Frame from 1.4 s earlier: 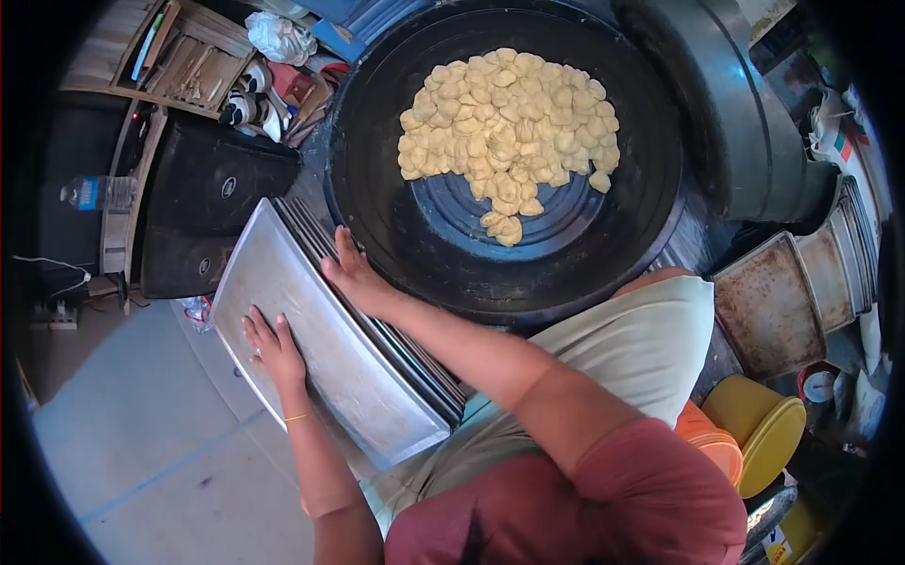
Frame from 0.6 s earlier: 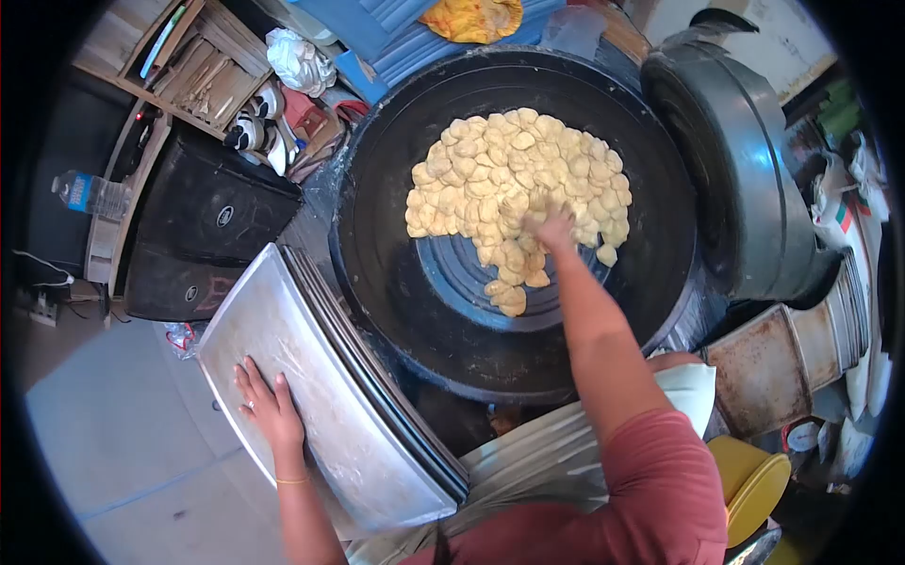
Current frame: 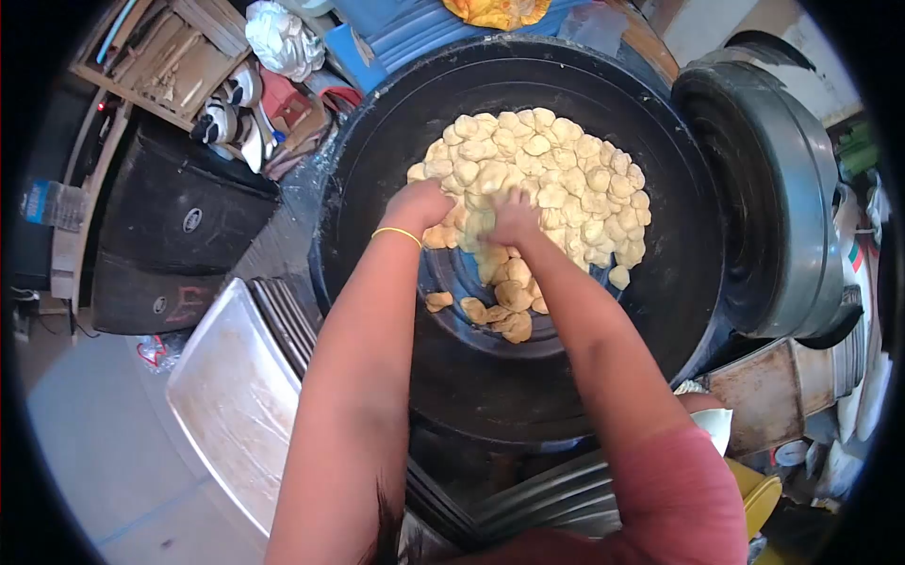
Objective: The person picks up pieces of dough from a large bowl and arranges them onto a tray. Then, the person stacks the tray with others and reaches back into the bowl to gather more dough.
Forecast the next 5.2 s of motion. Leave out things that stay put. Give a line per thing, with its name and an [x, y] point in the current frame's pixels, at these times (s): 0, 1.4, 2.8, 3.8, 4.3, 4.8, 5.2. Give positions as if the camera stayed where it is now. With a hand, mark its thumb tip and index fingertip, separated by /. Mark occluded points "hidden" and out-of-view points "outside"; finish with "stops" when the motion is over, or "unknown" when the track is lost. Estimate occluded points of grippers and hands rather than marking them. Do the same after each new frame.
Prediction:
heap of dough pieces: [498, 261] [495, 295] [501, 331] [285, 503] [303, 512] stops
dough piece: hidden hidden hidden hidden [184, 470] [192, 427] [176, 427]
dough piece: hidden hidden hidden hidden [202, 426] [182, 428] [194, 411]
left hand: [455, 205]/[437, 193] [468, 254]/[472, 270] [499, 292]/[480, 301] [268, 505]/[252, 483] [185, 472]/[173, 457] [199, 436]/[184, 421] [206, 424]/[190, 407]
right hand: [480, 242]/[493, 197] [503, 248]/[516, 208] [509, 294]/[485, 313] [281, 515]/[286, 459] [211, 431]/[186, 402] [214, 457]/[200, 427] [198, 395]/[189, 378]

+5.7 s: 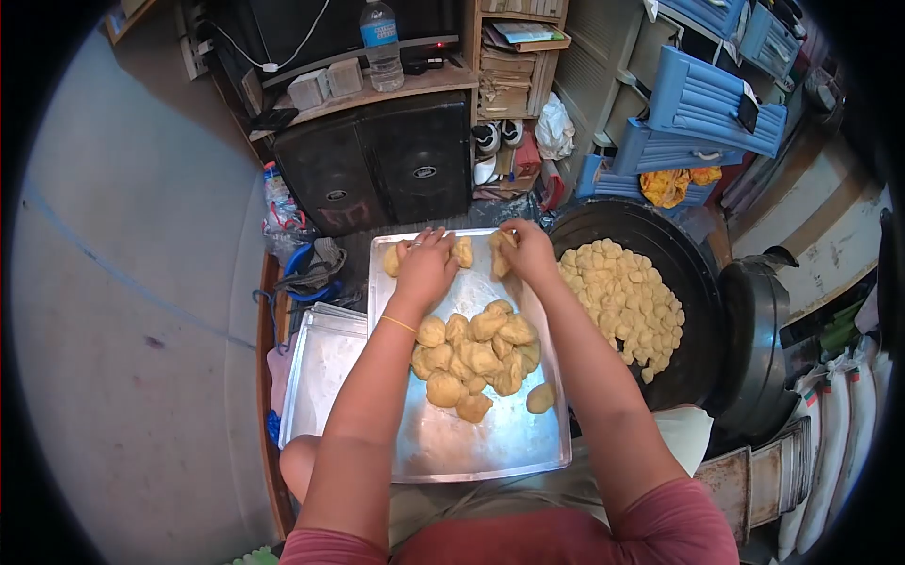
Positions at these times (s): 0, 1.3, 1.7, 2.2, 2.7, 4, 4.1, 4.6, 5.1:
dough piece: [431, 331] [422, 333] [404, 304] stops
dough piece: hidden [482, 303] [435, 303] [441, 298] [439, 305] stops
left hand: [452, 260]/[452, 241] [418, 336]/[417, 322] [402, 309]/[392, 303] [448, 310]/[441, 294] [493, 337]/[488, 333] [414, 356]/[410, 342] [416, 354]/[409, 343] [400, 354]/[396, 334] [418, 345]/[411, 337]
right hand: [500, 250]/[502, 237] [474, 297]/[475, 286] [440, 313]/[449, 293] [485, 284]/[492, 271] [496, 295]/[509, 285] [443, 363]/[440, 341] [448, 367]/[444, 340] [443, 355]/[443, 338] [482, 367]/[482, 353]

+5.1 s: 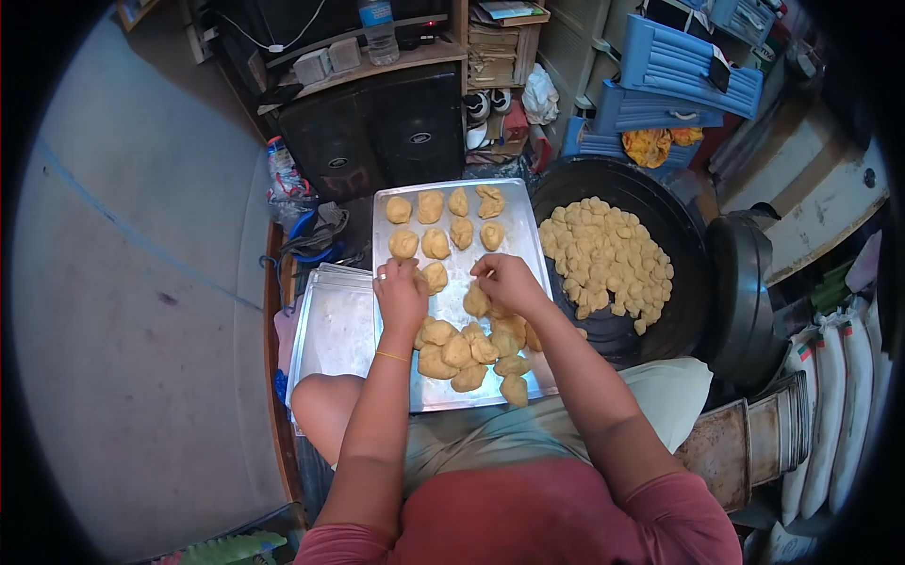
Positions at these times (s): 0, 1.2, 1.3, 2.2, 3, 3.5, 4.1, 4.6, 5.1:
heap of dough pieces: [472, 350] [472, 350] [472, 350] [472, 350] [472, 350] [472, 350] [485, 377] [485, 396] [518, 429]
dough piece: [478, 298] [474, 274] stops
dough piece: hidden hidden hidden [465, 310] [446, 315] stops
left hand: [417, 276]/[410, 269] [470, 287]/[473, 282] [469, 286]/[473, 283] [403, 310]/[399, 313] [418, 361]/[415, 345] [478, 365]/[471, 342] [437, 383]/[412, 365] [439, 400]/[432, 384] [505, 399]/[489, 384]
right hand: [474, 290]/[475, 279] [502, 275]/[505, 264] [500, 260]/[501, 247] [470, 306]/[469, 295] [490, 328]/[499, 300] [519, 312]/[529, 299] [494, 414]/[498, 380] [505, 378]/[508, 352] [508, 389]/[518, 364]

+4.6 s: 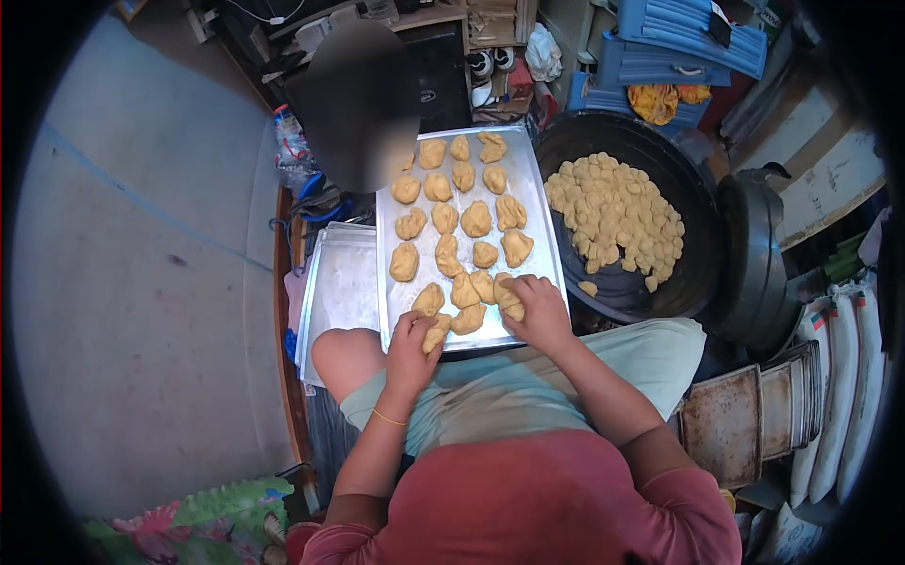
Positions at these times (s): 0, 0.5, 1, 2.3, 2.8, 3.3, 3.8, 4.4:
heap of dough pieces: [472, 308] [503, 328] [650, 219] hidden hidden hidden hidden hidden
dough piece: [428, 299] [428, 299] [428, 299] [428, 299] [428, 299] [428, 299] [428, 299] [410, 309]
dough piece: hidden hidden hidden hidden hidden hidden [581, 239] [481, 300]
left hand: [439, 341]/[433, 323] [506, 335]/[489, 318] [619, 241]/[600, 192] [416, 279]/[395, 265] [518, 304]/[507, 277] [588, 308]/[589, 282] [578, 280]/[568, 248] [406, 316]/[393, 293]
right hand: [507, 317]/[511, 290] [509, 325]/[519, 300] [655, 224]/[684, 195] [484, 316]/[487, 289] [545, 249]/[554, 231] [577, 294]/[580, 285] [590, 232]/[586, 221] [480, 321]/[471, 298]

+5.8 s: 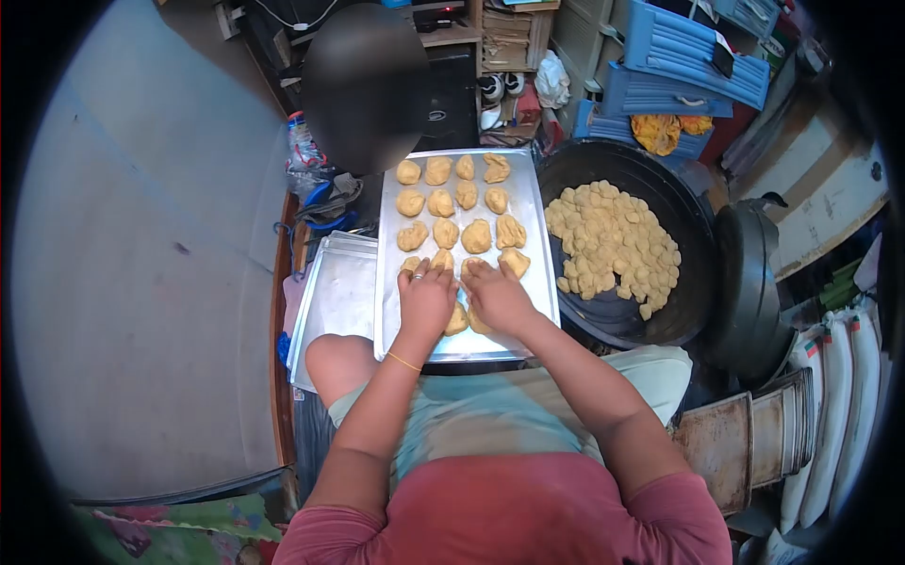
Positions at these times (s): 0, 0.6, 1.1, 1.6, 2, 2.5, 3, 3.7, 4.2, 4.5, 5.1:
left hand: [453, 285]/[449, 273] [466, 239]/[465, 225] [476, 246]/[474, 227] [475, 285]/[459, 250] [467, 310]/[454, 269] [452, 321]/[443, 287] [429, 320]/[420, 294] [463, 339]/[461, 317] [432, 291]/[422, 274] [410, 243]/[399, 226] [417, 205]/[413, 192]
right hand: [474, 290]/[468, 270] [505, 235]/[510, 212] [501, 230]/[502, 216] [497, 231]/[517, 200] [498, 280]/[523, 243] [453, 332]/[462, 292] [445, 342]/[443, 306] [481, 330]/[478, 309] [513, 286]/[519, 269] [506, 273]/[513, 256] [497, 222]/[504, 208]

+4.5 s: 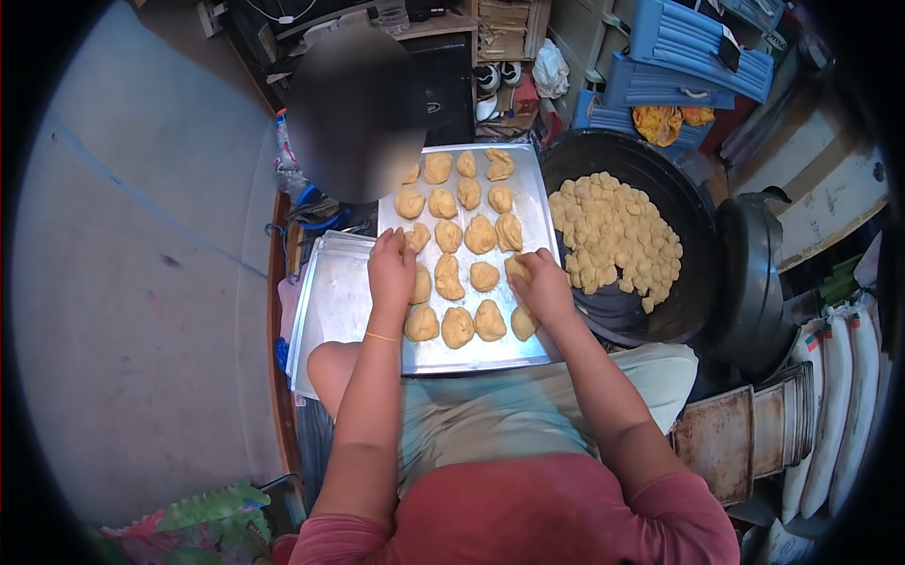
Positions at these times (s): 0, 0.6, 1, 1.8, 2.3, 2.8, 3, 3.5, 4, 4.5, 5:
empty metal baking tray: [337, 297] [337, 297] [337, 297] [337, 297] [337, 297] [337, 297] [337, 297] [337, 297] [336, 311] [193, 258] [415, 212]
left hand: [411, 248]/[399, 230] [416, 206]/[412, 191] [410, 168]/[401, 147] [451, 213]/[451, 195] [474, 177]/[448, 160] [433, 164]/[404, 144] [434, 220]/[407, 196] [274, 349]/[269, 338] [314, 385]/[316, 384] [182, 349]/[191, 354] [412, 389]/[408, 371]
right hand: [514, 278]/[520, 259] [503, 222]/[510, 207] [497, 200]/[501, 179] [475, 201]/[467, 188] [473, 181]/[476, 161] [459, 206]/[473, 172] [443, 245]/[445, 211] [308, 383]/[278, 349] [321, 400]/[283, 363] [310, 336]/[317, 319] [506, 246]/[499, 220]

